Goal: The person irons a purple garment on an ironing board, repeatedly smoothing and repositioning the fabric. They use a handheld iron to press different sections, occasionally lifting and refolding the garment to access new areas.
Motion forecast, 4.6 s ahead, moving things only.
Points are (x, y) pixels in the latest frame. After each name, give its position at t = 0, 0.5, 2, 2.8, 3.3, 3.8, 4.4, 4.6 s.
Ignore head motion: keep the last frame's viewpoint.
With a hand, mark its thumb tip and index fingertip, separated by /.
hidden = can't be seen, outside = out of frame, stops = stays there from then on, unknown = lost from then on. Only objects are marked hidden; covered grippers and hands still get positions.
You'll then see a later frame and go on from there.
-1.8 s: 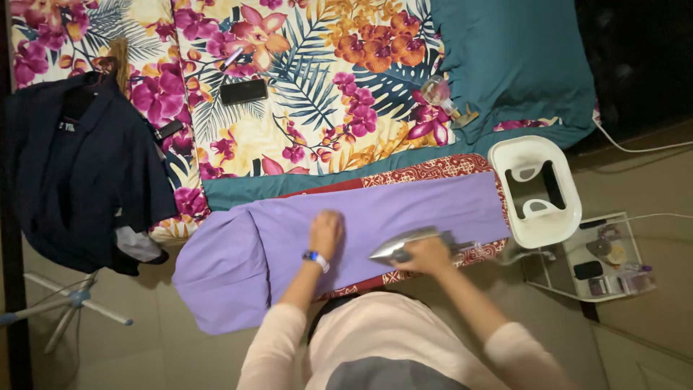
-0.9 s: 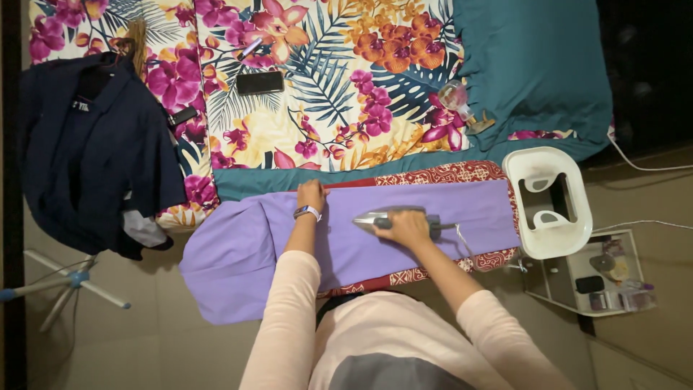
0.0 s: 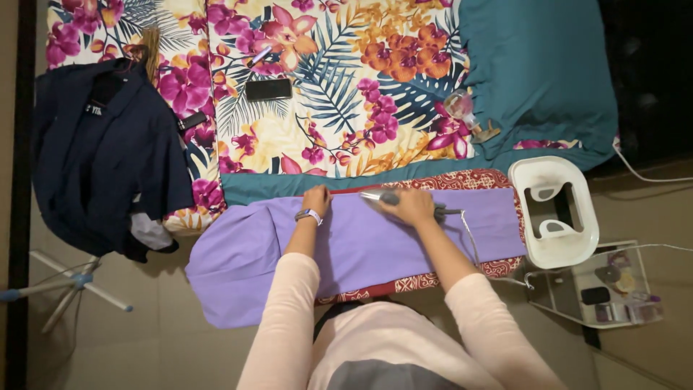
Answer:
grey handheld iron: (403, 205) (410, 213) (499, 216) (474, 240) (418, 217) (395, 240) (408, 216) (417, 211)
left hand: (332, 197)/(326, 197) (331, 195)/(326, 195) (409, 276)/(410, 271) (373, 232)/(374, 231) (336, 189)/(341, 184) (340, 196)/(337, 197) stops
right hand: (380, 205)/(399, 201) (386, 210)/(405, 207) (493, 199)/(511, 213) (459, 238)/(480, 239) (398, 208)/(416, 209) (373, 243)/(390, 236) (387, 214)/(404, 212) (397, 208)/(414, 208)

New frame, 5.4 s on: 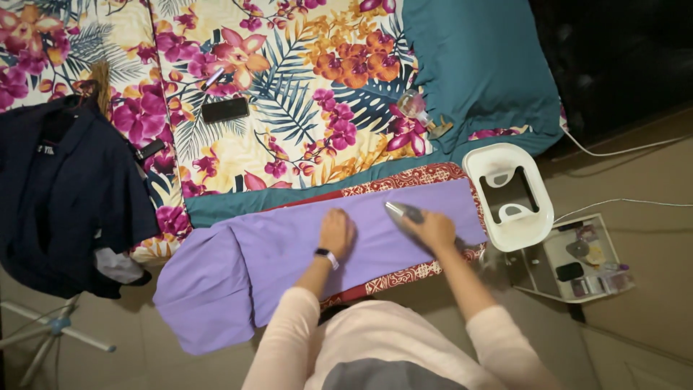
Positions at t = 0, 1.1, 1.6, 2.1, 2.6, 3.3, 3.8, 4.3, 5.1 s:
grey handheld iron: (419, 224) (348, 219) (309, 279) (271, 282) (269, 273) (273, 288) (267, 286) (274, 234) (282, 232)
purple garment: (318, 251) (318, 251) (307, 234) (312, 227) (318, 228) (318, 230) (307, 240) (320, 235) (336, 234)
left hand: (355, 222)/(348, 214) (294, 303)/(291, 307) (231, 305)/(223, 315) (235, 305)/(198, 293) (215, 303)/(232, 306) (179, 309)/(163, 343) (171, 323)/(133, 334) (269, 283)/(267, 278) (223, 219)/(219, 206)
right hand: (402, 218)/(420, 220) (326, 220)/(349, 214) (287, 290)/(310, 277) (256, 305)/(275, 281) (248, 285)/(272, 268) (260, 310)/(275, 287) (247, 304)/(268, 284) (250, 241)/(275, 229) (266, 249)/(284, 235)

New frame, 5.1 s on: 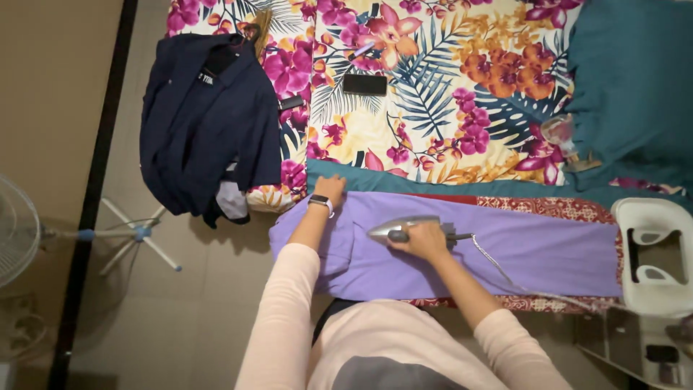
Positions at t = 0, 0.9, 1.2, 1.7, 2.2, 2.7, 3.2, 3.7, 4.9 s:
grey handheld iron: (409, 233) (396, 218) (396, 236) (426, 226) (404, 220) (380, 219) (394, 256) (364, 241) (377, 214)
purple garment: (439, 249) (437, 260) (431, 258) (431, 259) (436, 258) (430, 254) (423, 254) (422, 255) (433, 254)
left hand: (342, 197)/(343, 183) (323, 210)/(316, 201) (327, 207)/(343, 191) (341, 192)/(340, 194) (323, 204)/(318, 195) (301, 186)/(297, 186) (299, 201)/(294, 196) (320, 236)/(315, 215) (322, 215)/(314, 209)
right hand: (391, 244)/(408, 236) (380, 210)/(400, 214) (376, 248)/(392, 237) (405, 226)/(427, 223) (385, 217)/(405, 218) (357, 218)/(378, 216) (373, 255)/(394, 254) (346, 240)/(366, 237) (362, 210)/(383, 209)

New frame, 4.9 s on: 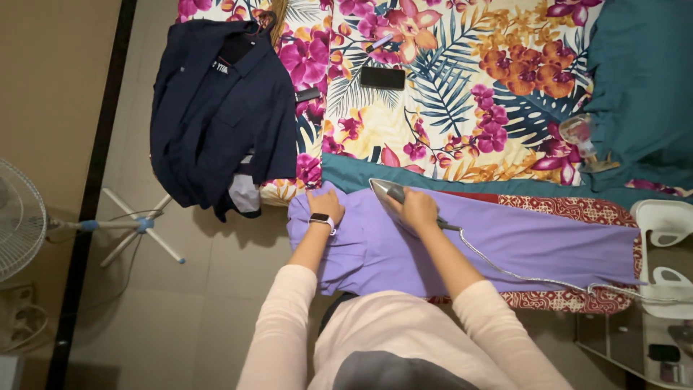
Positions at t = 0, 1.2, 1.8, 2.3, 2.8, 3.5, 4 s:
grey handheld iron: (401, 205) (381, 213) (376, 217) (390, 218) (448, 250) (482, 262) (645, 292)
purple garment: (455, 245) (448, 244) (451, 244) (441, 244) stops
left hand: (339, 204)/(331, 198) (298, 191)/(299, 187) (302, 192)/(302, 190) (382, 280)/(382, 274) (391, 295)/(390, 291) (431, 289)/(429, 258) (439, 290)/(437, 263)
right hand: (386, 200)/(406, 199) (366, 218)/(378, 211) (355, 215)/(374, 214) (371, 213)/(390, 211) (429, 249)/(448, 246) (465, 250)/(481, 258) (657, 274)/(667, 295)

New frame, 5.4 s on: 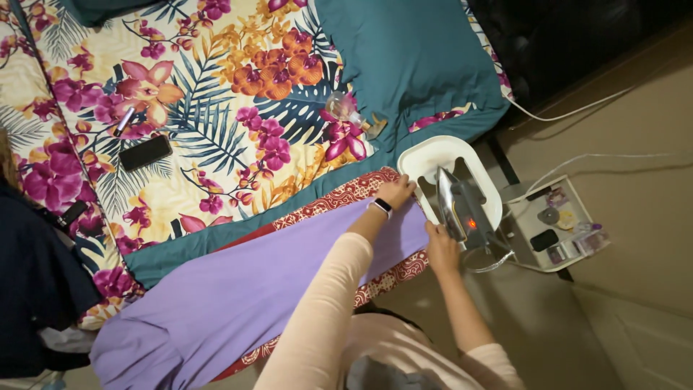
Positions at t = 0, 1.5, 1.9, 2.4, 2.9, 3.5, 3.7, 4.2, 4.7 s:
purple garment: (271, 282) (258, 305) (279, 286) (282, 274) (216, 332) (254, 294) (259, 291) (252, 304) (259, 298)
left hand: (408, 186)/(412, 184) (237, 311)/(210, 314) outside outside outside outside/(182, 385) outside/(171, 388) outside outside
right hand: (433, 239)/(427, 226) (368, 244)/(375, 223) (366, 248)/(382, 223) (326, 282)/(331, 258) (331, 272)/(338, 248) (368, 222)/(397, 213) (330, 219)/(362, 198) (379, 236)/(376, 213) (397, 238)/(405, 233)

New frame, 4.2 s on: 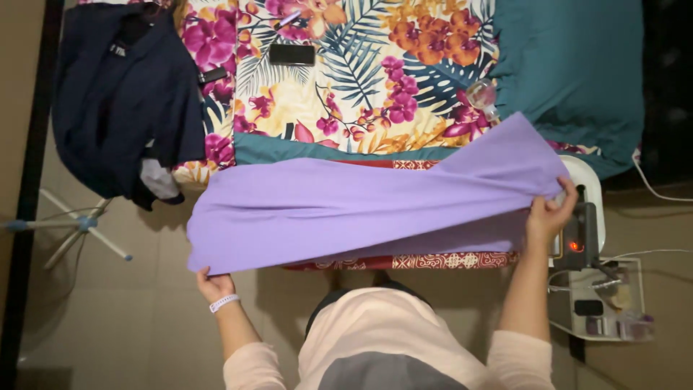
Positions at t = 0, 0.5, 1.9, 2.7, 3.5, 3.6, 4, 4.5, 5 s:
purple garment: (374, 208) (357, 214) (352, 219) (328, 222) (329, 216) (323, 217) (320, 215) (309, 218) (315, 216)
left hand: (203, 262)/(200, 258) (202, 255)/(205, 252) (344, 209)/(344, 184) (185, 242)/(199, 233) (244, 231)/(235, 232) (217, 236)/(208, 239) (168, 245)/(172, 250) (140, 255)/(128, 259) (141, 287)/(132, 288)
right hand: (536, 201)/(557, 176) (507, 225)/(517, 224) (520, 238)/(524, 232) (374, 182)/(364, 173) (356, 202)/(357, 199) (357, 198)/(359, 191) (318, 190)/(320, 185) (313, 179)/(316, 176) (289, 188)/(286, 180)

